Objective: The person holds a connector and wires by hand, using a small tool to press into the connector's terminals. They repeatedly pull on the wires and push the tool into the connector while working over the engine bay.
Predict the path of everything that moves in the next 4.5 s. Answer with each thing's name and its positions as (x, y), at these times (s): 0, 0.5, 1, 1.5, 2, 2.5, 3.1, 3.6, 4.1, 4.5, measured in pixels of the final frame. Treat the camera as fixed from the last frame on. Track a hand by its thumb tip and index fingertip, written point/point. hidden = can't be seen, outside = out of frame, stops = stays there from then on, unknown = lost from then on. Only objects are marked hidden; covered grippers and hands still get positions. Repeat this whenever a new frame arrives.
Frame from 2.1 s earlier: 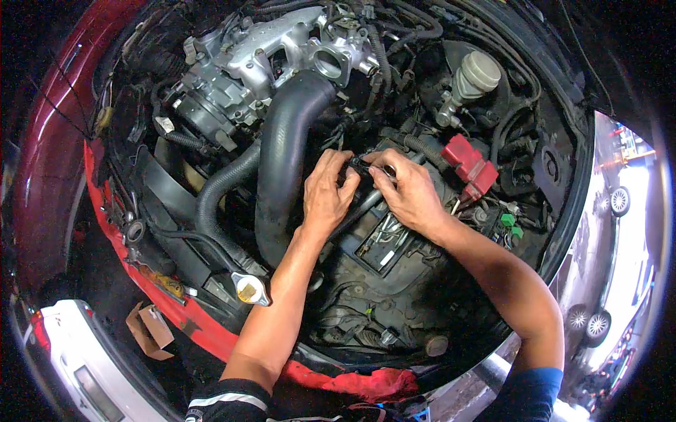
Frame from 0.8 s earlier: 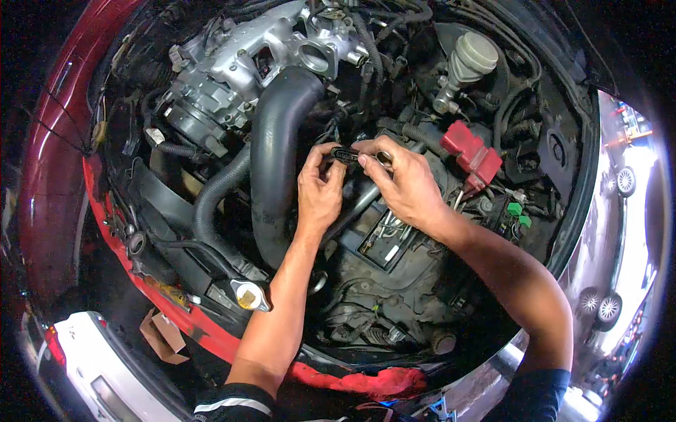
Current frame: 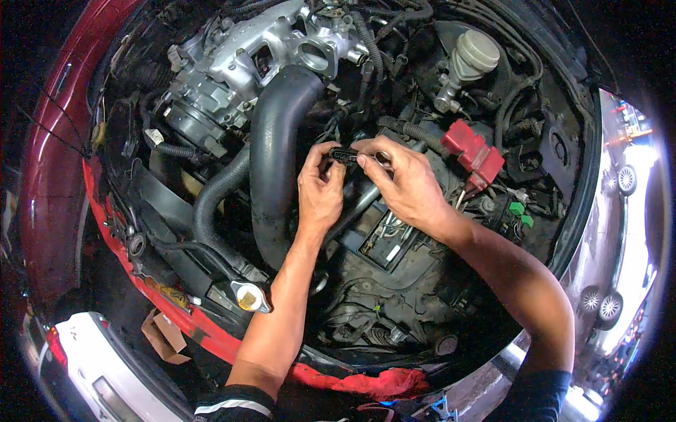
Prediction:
black multi-pin connector: (343, 156) (344, 154) (344, 153) (344, 152) (341, 149) (357, 160) (339, 162) stops
black multi-pin connector: hidden hidden hidden hidden hidden hidden (366, 125) (366, 125) (360, 125) (358, 139)
thin metal pick tool: (376, 159) (371, 168) (369, 167) (369, 161) (382, 158) (384, 163) (401, 148) (385, 135) hidden hidden
thin blue wire with terminal: hidden hidden hidden hidden (340, 151) (338, 153) (337, 147) (342, 146) (351, 152) (355, 154)
left hand: (341, 159)/(340, 148) (342, 161)/(341, 146) (344, 160)/(343, 148) (342, 156)/(340, 145) (343, 154)/(341, 144) (335, 151)/(333, 146) (329, 146)/(332, 141) (333, 148)/(336, 145) (344, 157)/(345, 148) (346, 157)/(344, 148)
right hand: (364, 160)/(363, 150) (362, 180)/(361, 161) (366, 178)/(366, 156) (362, 167)/(362, 154) (367, 157)/(375, 135) (366, 165)/(379, 149) (382, 151)/(385, 139) (367, 140)/(369, 134) (365, 122)/(364, 125) (363, 128)/(362, 135)

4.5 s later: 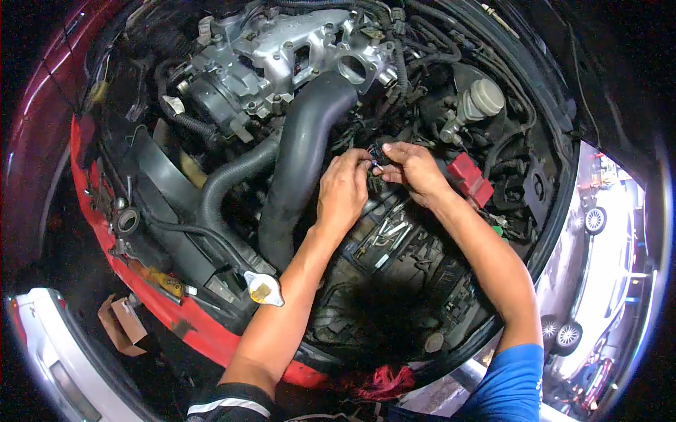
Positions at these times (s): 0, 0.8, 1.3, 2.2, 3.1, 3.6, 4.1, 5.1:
left hand: (369, 167)/(368, 158) (362, 160)/(354, 160) (362, 160)/(353, 161) (361, 162)/(354, 158) (360, 160)/(351, 160) (365, 164)/(358, 160) stops

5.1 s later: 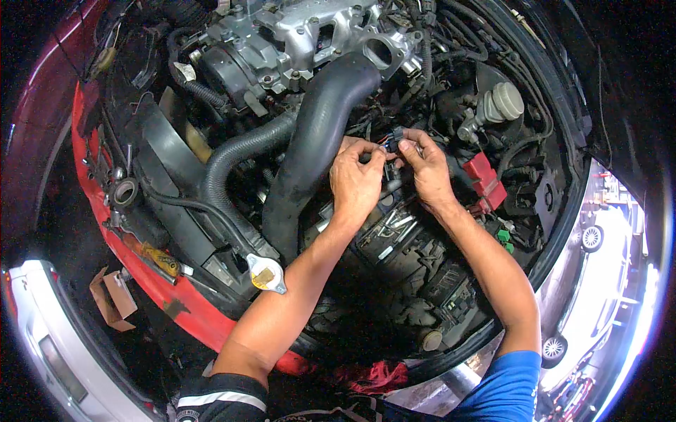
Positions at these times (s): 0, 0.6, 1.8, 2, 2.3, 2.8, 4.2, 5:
black multi-pin connector: (396, 139) (397, 139) (398, 147) (400, 147) (398, 149) (397, 151) (396, 154) (399, 144)
left hand: (379, 150)/(376, 151) (384, 148)/(377, 150) (383, 156)/(379, 148) (385, 157)/(380, 149) (384, 157)/(380, 154) (387, 162)/(382, 157) (385, 162)/(382, 158) (384, 156)/(378, 149)
right hand: (400, 141)/(395, 134) (405, 134)/(396, 135) (403, 137)/(397, 146) (404, 136)/(398, 147) (402, 137)/(398, 146) (398, 140)/(396, 150) (396, 142)/(395, 151) (403, 137)/(395, 140)

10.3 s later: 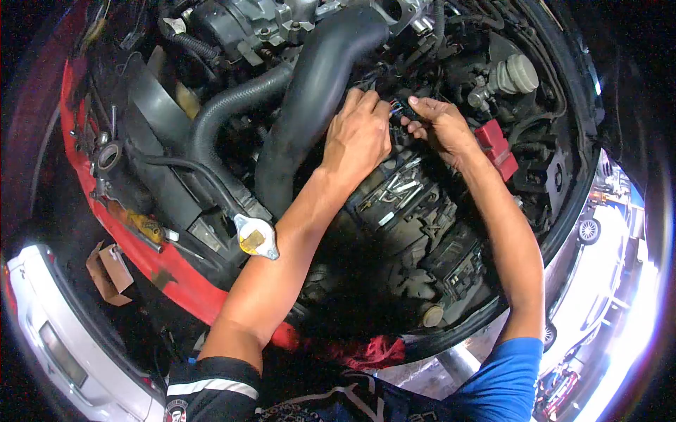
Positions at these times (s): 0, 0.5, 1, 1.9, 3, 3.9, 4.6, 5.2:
thin blue wire with terminal: (394, 110) (395, 110) (393, 109) (390, 107) (389, 106) (388, 102) (405, 96) (405, 96)
left hand: (386, 117)/(385, 110) (386, 116)/(385, 109) (388, 113)/(385, 107) (388, 111)/(381, 104) (388, 110)/(380, 106) (389, 109)/(380, 105) (391, 107)/(373, 98) (397, 120)/(391, 108)
right hand: (411, 97)/(406, 110) (408, 99)/(404, 108) (406, 100)/(404, 110) (404, 100)/(400, 105) (403, 99)/(400, 103) (406, 99)/(397, 99) (420, 106)/(413, 98) (426, 106)/(413, 104)

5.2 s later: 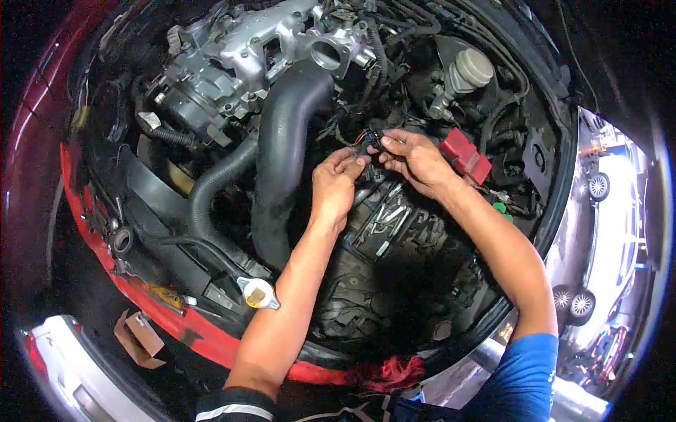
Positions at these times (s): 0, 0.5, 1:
black multi-pin connector: (374, 172) (376, 166) (369, 147)
black multi-pin connector: (374, 138) (374, 135) (364, 123)
thin metal pick tool: (398, 141) (401, 140) (423, 120)
left hand: (362, 159)/(356, 148) (362, 158)/(368, 149) (353, 146)/(363, 145)
right hand: (384, 138)/(374, 140) (383, 137)/(375, 136) (409, 110)/(398, 122)

